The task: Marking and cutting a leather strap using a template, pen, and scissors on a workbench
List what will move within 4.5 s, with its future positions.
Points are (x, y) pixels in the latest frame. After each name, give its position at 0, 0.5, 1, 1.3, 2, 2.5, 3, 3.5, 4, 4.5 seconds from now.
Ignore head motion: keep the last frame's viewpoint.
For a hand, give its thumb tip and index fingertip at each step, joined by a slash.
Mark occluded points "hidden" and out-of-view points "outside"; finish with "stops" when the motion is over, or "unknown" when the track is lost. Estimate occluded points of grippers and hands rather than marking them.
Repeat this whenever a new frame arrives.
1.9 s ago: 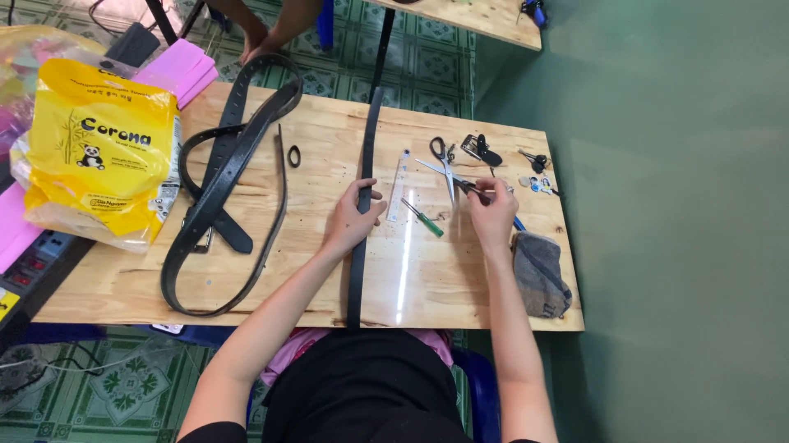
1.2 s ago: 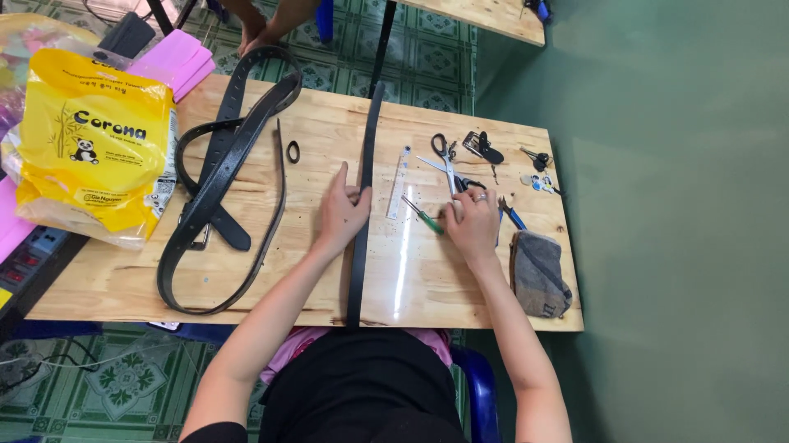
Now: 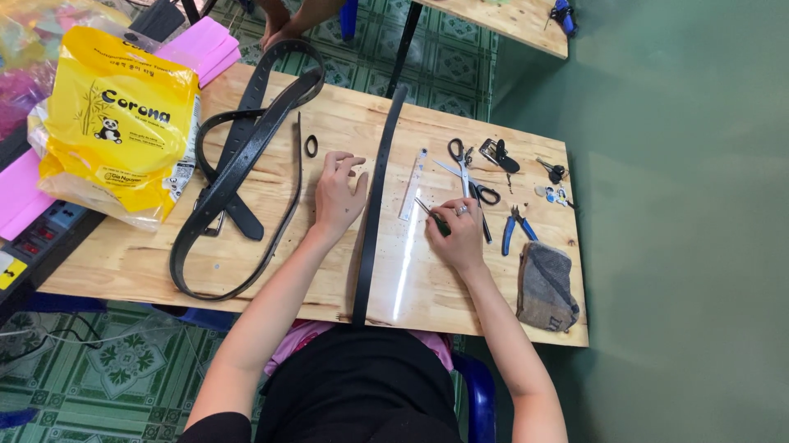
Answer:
narrow black leather strap: (374, 204) (374, 204) (374, 204) (381, 207) (388, 210) (390, 210) (388, 212) (364, 209) (367, 212) (375, 219)
green-handled screwdriver: (433, 215) (449, 215) (465, 207) (449, 207) (431, 206) (431, 206) (430, 207) (431, 213) (409, 235) (415, 236)
left hand: (364, 177)/(363, 164) (368, 173)/(370, 183) (391, 239)/(385, 179) (391, 234)/(405, 173) (406, 208)/(405, 183) (404, 209)/(404, 185) (403, 202)/(403, 180) (378, 183)/(396, 158) (384, 189)/(403, 173) (393, 201)/(414, 189)
right hand: (429, 217)/(433, 215) (451, 214)/(445, 213) (469, 213)/(466, 212) (453, 213)/(452, 211) (428, 207)/(430, 206) (428, 206)/(431, 206) (426, 202)/(432, 206) (417, 205)/(424, 194) (404, 224)/(405, 223) (411, 217)/(417, 227)

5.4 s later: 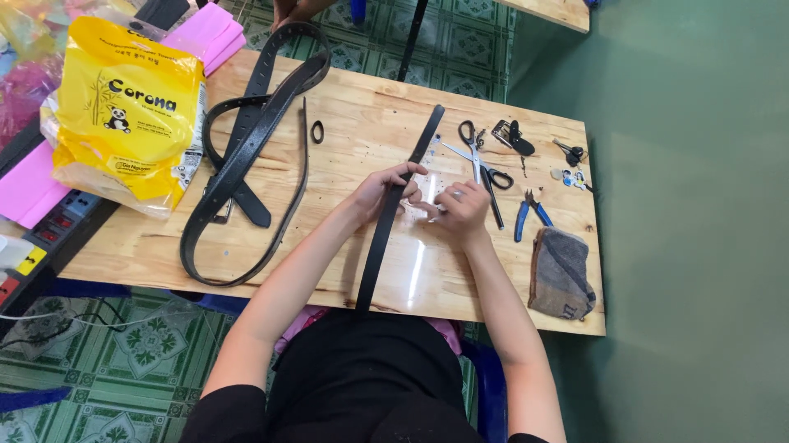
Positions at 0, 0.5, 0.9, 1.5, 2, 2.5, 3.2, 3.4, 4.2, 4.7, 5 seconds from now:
narrow black leather strap: (391, 206) (393, 196) (396, 191) (419, 174) (422, 156) (414, 154) (410, 156) (410, 164) (413, 171) stops
green-handled screwdriver: (436, 214) (417, 213) (412, 214) (443, 184) (443, 152) (435, 153) (434, 154) (435, 164) (440, 175) stops
left hand: (402, 183)/(426, 171) (402, 152)/(406, 142) (394, 150)/(400, 132) (423, 176)/(421, 161) (419, 167)/(424, 155) (412, 161)/(417, 149) (410, 157)/(415, 147) (410, 160)/(415, 151) (415, 167)/(421, 158) stops
right hand: (428, 197)/(436, 205) (399, 216)/(411, 207) (392, 212)/(399, 214) (427, 181)/(439, 173) (442, 157)/(437, 147) (435, 155)/(435, 151) (435, 156)/(427, 152) (433, 168)/(430, 162) (437, 173)/(434, 169) stops

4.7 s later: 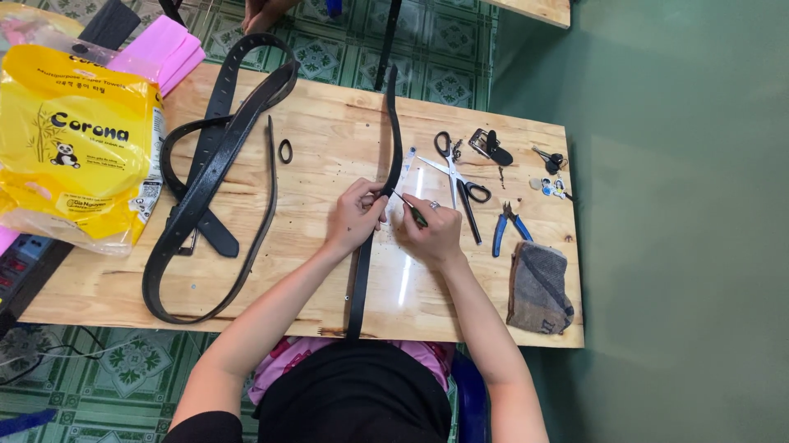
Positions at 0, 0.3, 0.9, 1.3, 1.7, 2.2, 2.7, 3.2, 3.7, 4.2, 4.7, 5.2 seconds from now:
green-handled screwdriver: (411, 209) (410, 209) (409, 209) (408, 208) (409, 206) (408, 206) (416, 202) (425, 198) (409, 208) stops
right hand: (406, 206)/(404, 200) (406, 206)/(404, 202) (405, 205)/(403, 202) (406, 205)/(403, 202) (406, 204)/(402, 201) (405, 204)/(402, 200) outside/(614, 18) (396, 187)/(394, 184) (403, 209)/(397, 199) stops

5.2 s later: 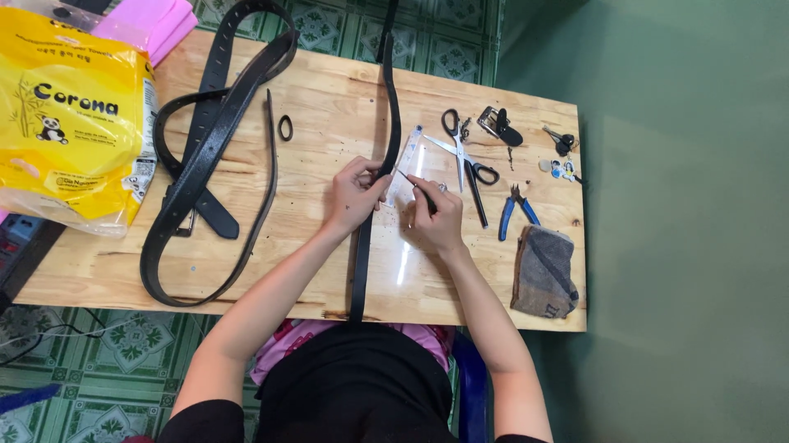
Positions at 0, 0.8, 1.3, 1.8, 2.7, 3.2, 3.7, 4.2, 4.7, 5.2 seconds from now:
green-handled screwdriver: (419, 192) (419, 192) (417, 192) (416, 194) (416, 194) (409, 187) (410, 193) (402, 184) (397, 181) (400, 177)

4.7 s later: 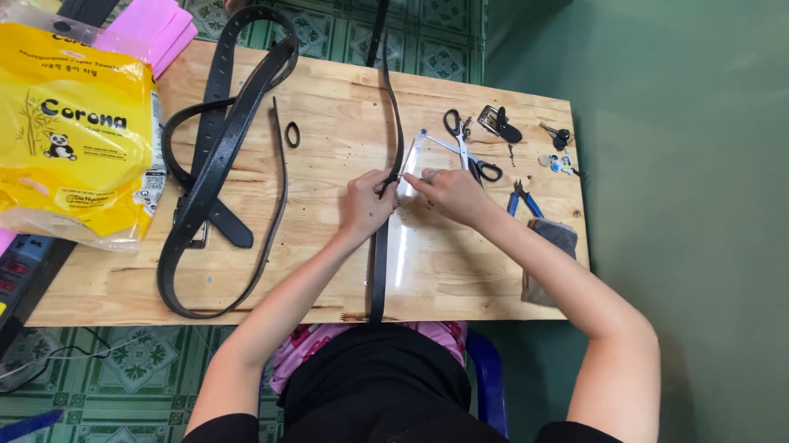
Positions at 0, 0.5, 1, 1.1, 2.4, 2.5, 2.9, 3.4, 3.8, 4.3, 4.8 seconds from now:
green-handled screwdriver: (409, 181) (412, 176) (428, 198) (428, 199) (435, 212) stops
black-handled scissors: (464, 150) (464, 150) (464, 150) (464, 150) (486, 132) (477, 137) (427, 178) (433, 175) (435, 178) (428, 182) (423, 188)
left hand: (392, 184)/(396, 168) (395, 181)/(398, 165) (383, 163)/(385, 171) (383, 164)/(388, 173) (386, 166)/(394, 173) (384, 165)/(392, 171) (376, 158)/(390, 171) (388, 164)/(394, 172) (374, 157)/(389, 173) (376, 164)/(391, 168) (378, 166)/(388, 157)
right hand: (424, 187)/(409, 178) (426, 183)/(409, 173) (430, 212)/(430, 198) (435, 202)/(441, 196) (482, 142)/(487, 137) (469, 153)/(476, 146) (425, 189)/(432, 179) (432, 184)/(436, 178) (435, 189)/(437, 181) (430, 199)/(430, 180) (427, 205)/(426, 183)

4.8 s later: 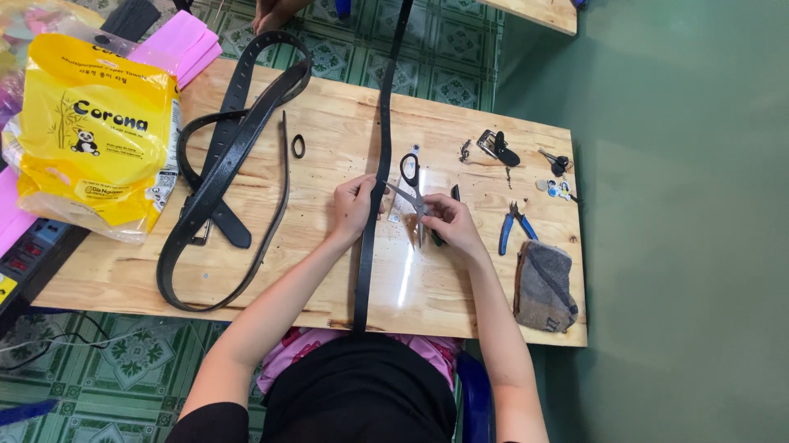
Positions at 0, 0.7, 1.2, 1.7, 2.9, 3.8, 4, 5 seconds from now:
left hand: (375, 179)/(385, 171) (375, 182)/(385, 179) (375, 182)/(386, 190) (381, 185)/(390, 186) (382, 184)/(389, 181) stops

